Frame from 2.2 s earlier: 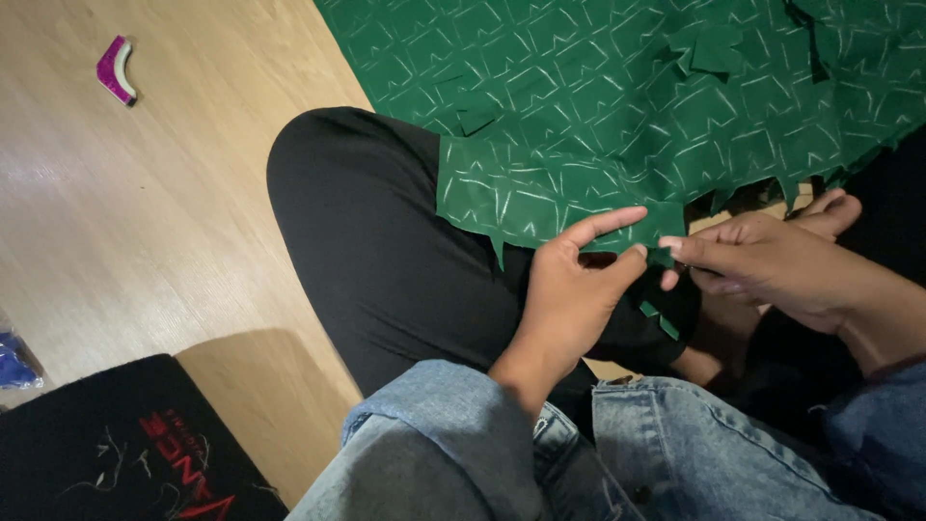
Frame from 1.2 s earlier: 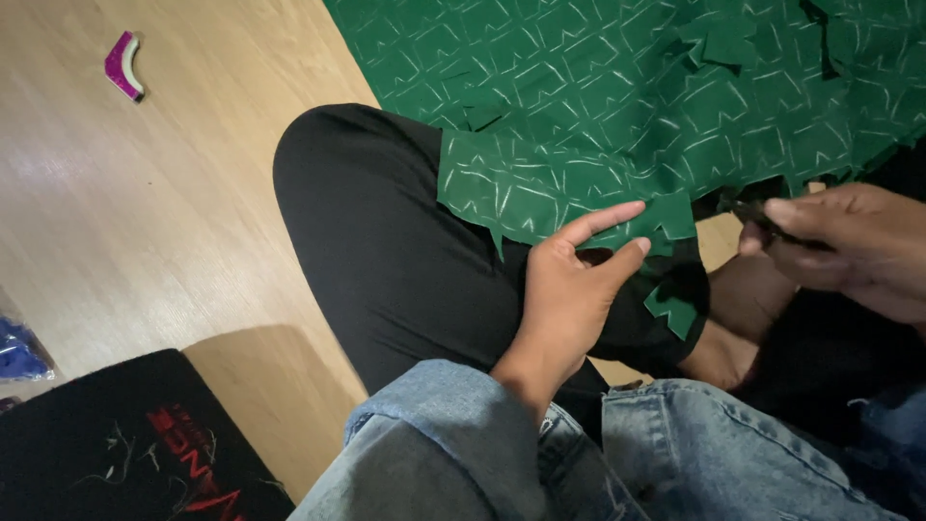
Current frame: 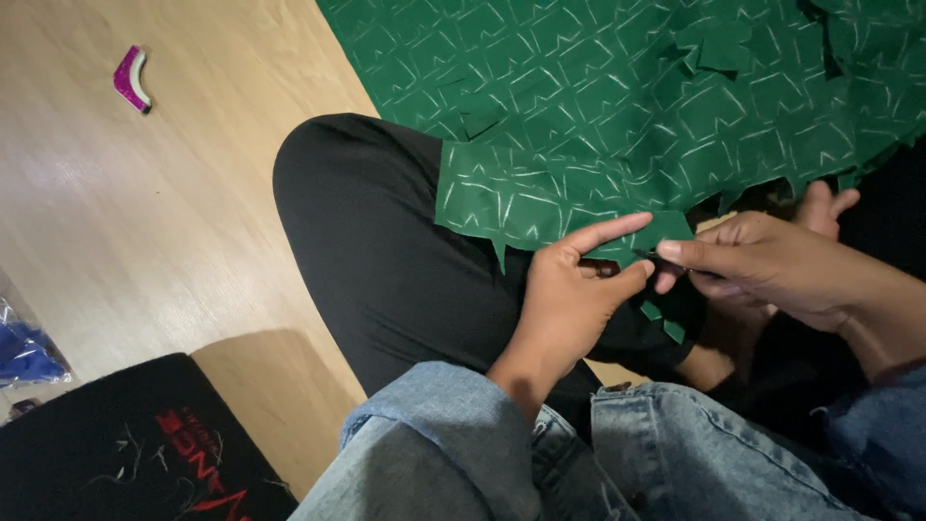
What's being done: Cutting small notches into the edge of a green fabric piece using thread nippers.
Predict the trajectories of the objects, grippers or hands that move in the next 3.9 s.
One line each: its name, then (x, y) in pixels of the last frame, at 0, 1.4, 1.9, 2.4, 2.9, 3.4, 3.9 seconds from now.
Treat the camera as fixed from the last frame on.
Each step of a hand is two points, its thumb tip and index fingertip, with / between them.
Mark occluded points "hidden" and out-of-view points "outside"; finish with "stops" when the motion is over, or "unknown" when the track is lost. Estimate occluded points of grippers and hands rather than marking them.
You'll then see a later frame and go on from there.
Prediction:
black thread nippers: (674, 262) (673, 261) (734, 205) (720, 185) (699, 185) (682, 192) (677, 198)
left hand: (650, 263)/(651, 214) (651, 268)/(652, 211) (649, 271)/(654, 210) (680, 322)/(687, 273) (673, 273)/(664, 243) (643, 251)/(627, 220) (676, 261)/(653, 218)
right hand: (663, 246)/(662, 298) (663, 250)/(674, 299) (717, 187)/(686, 232) (687, 207)/(694, 220) (682, 205)/(723, 232) (668, 222)/(681, 234) (663, 229)/(665, 234)

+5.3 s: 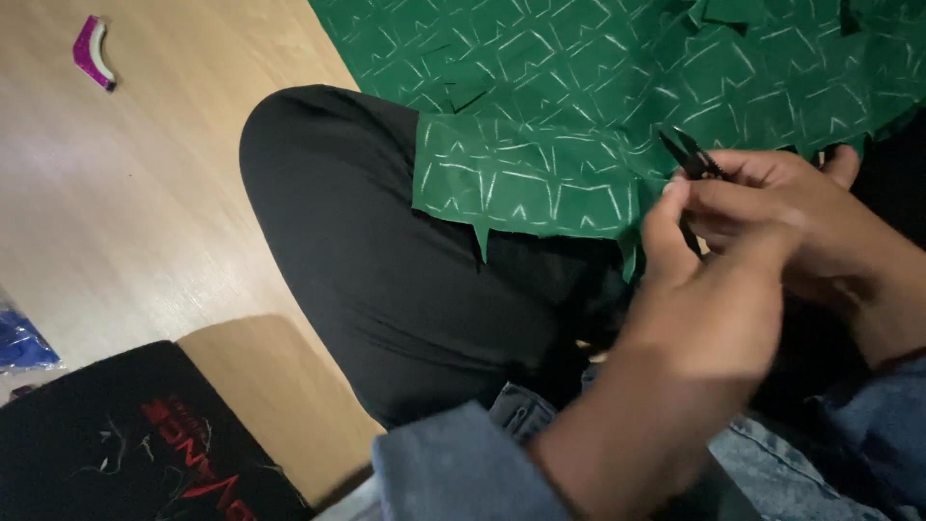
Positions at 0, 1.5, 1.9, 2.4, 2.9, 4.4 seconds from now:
green fabric sheet with white markings: (634, 84) (639, 75) (642, 77) (646, 79) (636, 75) (649, 57)
black thread nippers: (694, 161) (671, 182) (704, 154) (675, 137) (719, 108) (672, 158)
left hand: (760, 222)/(670, 187) (623, 195)/(615, 172) (605, 208)/(596, 171) (602, 217)/(586, 172) (602, 158)/(573, 124) (607, 196)/(588, 143)
right hand: (675, 193)/(674, 199) (647, 214)/(665, 230) (665, 168)/(659, 202) (662, 152)/(614, 160) (691, 125)/(652, 139) (671, 157)/(622, 198)

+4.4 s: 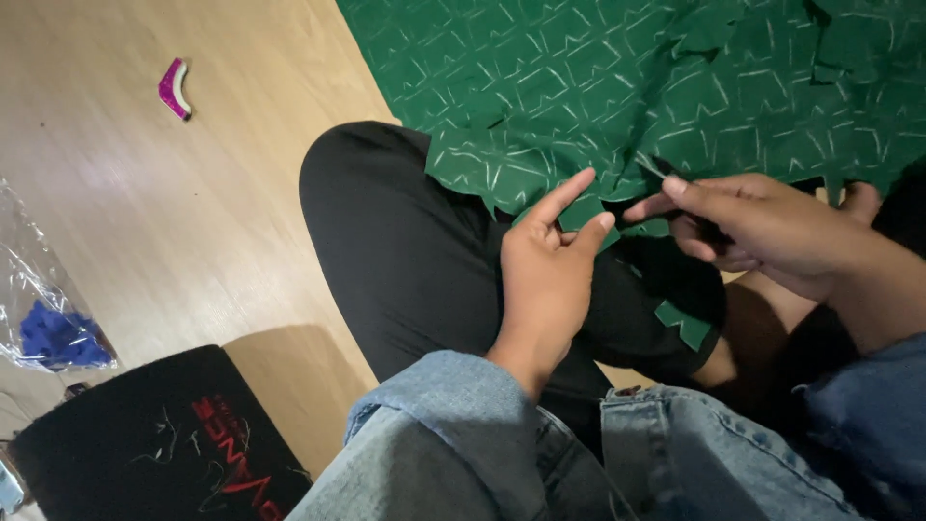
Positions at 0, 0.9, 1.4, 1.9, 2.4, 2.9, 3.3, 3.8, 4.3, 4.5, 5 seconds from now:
green fabric sheet with white markings: (648, 95) (649, 85) (636, 96) (631, 103) (638, 106) (638, 108) (636, 108) (632, 111) stops
black thread nippers: (674, 185) (683, 193) (656, 163) (682, 161) (682, 170) (696, 222) (672, 233) stops
left hand: (608, 217)/(594, 169) (608, 227)/(607, 177) (640, 262)/(588, 196) (645, 279)/(608, 227) (628, 235)/(622, 246) (614, 233)/(576, 278) (614, 234)/(612, 248) (621, 235)/(618, 257) (625, 238)/(604, 271) (628, 239)/(589, 274) (625, 239)/(614, 274)
right hand: (673, 185)/(628, 221) (676, 178)/(643, 218) (620, 188)/(660, 203) (647, 181)/(670, 195) (642, 210)/(686, 221) (671, 195)/(701, 261) (657, 214)/(659, 277) (648, 215)/(717, 259) (646, 219)/(716, 246) (646, 220)/(720, 248) (645, 224)/(706, 253)

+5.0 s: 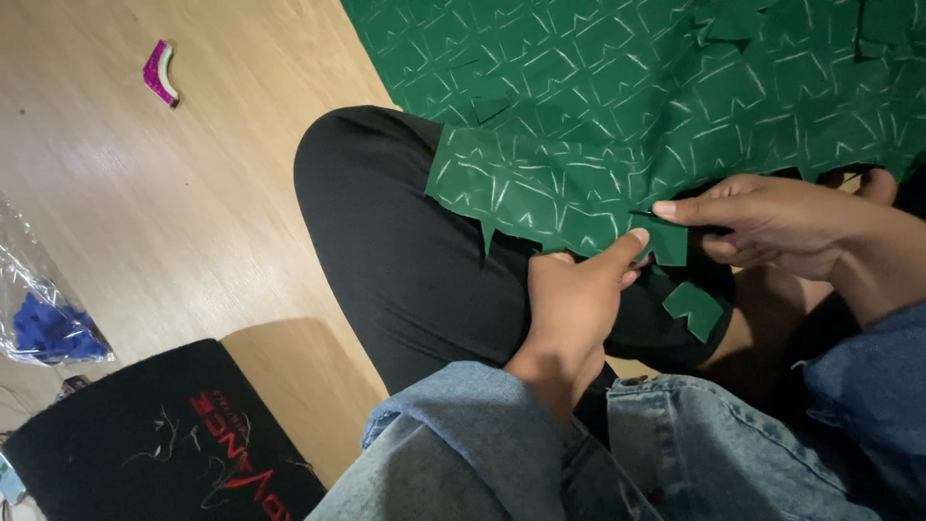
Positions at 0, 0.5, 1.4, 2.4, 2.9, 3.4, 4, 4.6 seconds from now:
green fabric sheet with white markings: (648, 95) (650, 92) (656, 82) (657, 81) (659, 80) (653, 79) (659, 79) (666, 47)
black thread nippers: (680, 221) (709, 209) (672, 178) (693, 186) (688, 189) (678, 193) stops
left hand: (642, 231)/(630, 267) (642, 233)/(641, 252) (633, 279)/(616, 269) (705, 319)/(689, 284) (715, 272)/(654, 205) (638, 240)/(633, 233) (588, 265)/(589, 217) (579, 238)/(568, 201)
right hand: (659, 213)/(722, 243) (689, 189)/(685, 251) (636, 219)/(691, 212) (672, 205)/(720, 240) (675, 210)/(693, 236) (661, 213)/(687, 237) (663, 212)/(698, 240) (658, 212)/(687, 232)

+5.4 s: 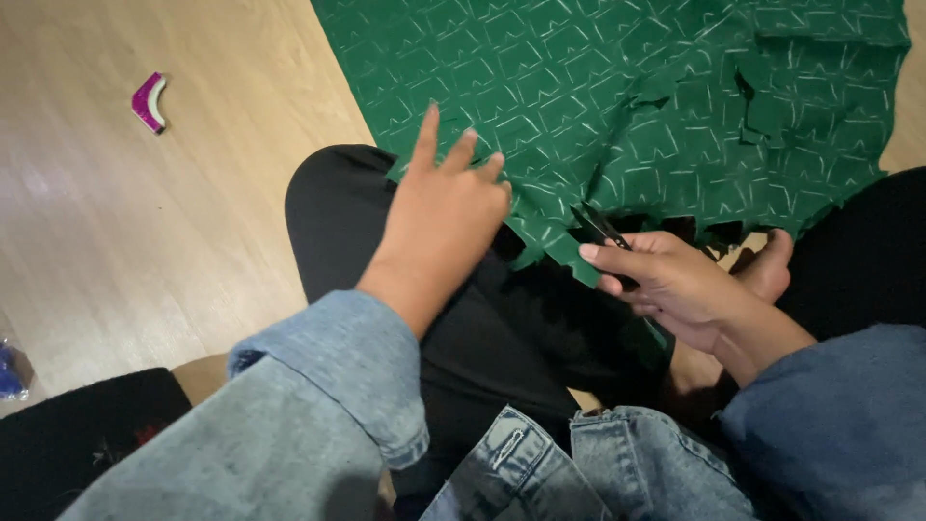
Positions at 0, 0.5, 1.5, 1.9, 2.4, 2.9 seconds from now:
green fabric sheet with white markings: (611, 119) (616, 121) (606, 142) stops
black thread nippers: (603, 232) (611, 248) (630, 249) (632, 251) (626, 251) (616, 257)
left hand: (488, 203)/(504, 192) (472, 222)/(492, 215) (613, 321)/(616, 273) (624, 308)/(589, 256) (603, 282)/(574, 233) (580, 255)/(585, 239)
right hand: (586, 254)/(611, 277) (594, 266)/(619, 294) (622, 278)/(624, 295) (620, 279)/(634, 300) (618, 282)/(624, 297) (607, 284)/(626, 303)

